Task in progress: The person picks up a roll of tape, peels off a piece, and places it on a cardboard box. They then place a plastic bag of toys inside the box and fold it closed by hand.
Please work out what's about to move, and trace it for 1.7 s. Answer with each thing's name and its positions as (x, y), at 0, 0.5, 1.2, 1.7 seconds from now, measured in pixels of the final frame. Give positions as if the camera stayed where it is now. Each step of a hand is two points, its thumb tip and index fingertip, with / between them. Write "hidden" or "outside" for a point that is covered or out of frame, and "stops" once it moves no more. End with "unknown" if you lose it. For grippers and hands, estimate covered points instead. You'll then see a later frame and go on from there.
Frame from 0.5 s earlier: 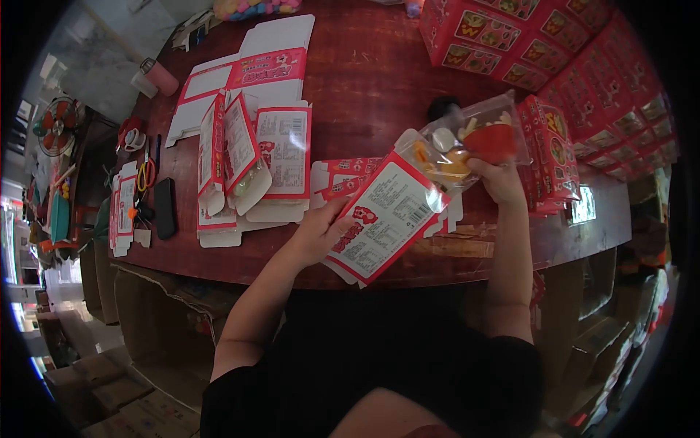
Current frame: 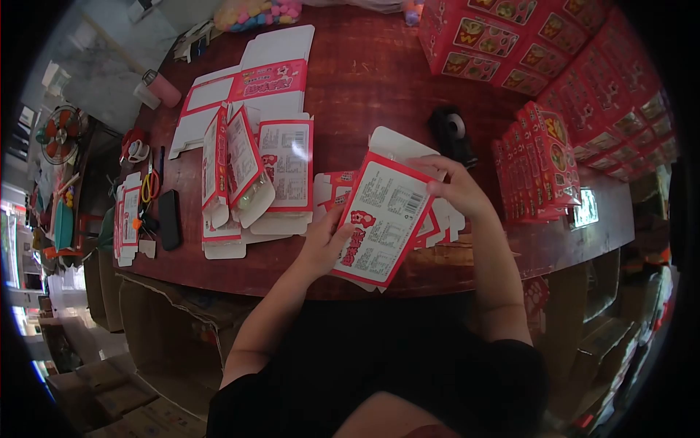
red and white printed toy box: (380, 219) (378, 234) (378, 239) (378, 242)
left hand: (353, 226)/(350, 206) (364, 197)/(348, 170) (359, 188)/(352, 178) (365, 216)/(365, 189)
right hand: (423, 180)/(412, 169) (399, 176)/(399, 160) (396, 188)/(397, 181) (405, 173)/(403, 179)

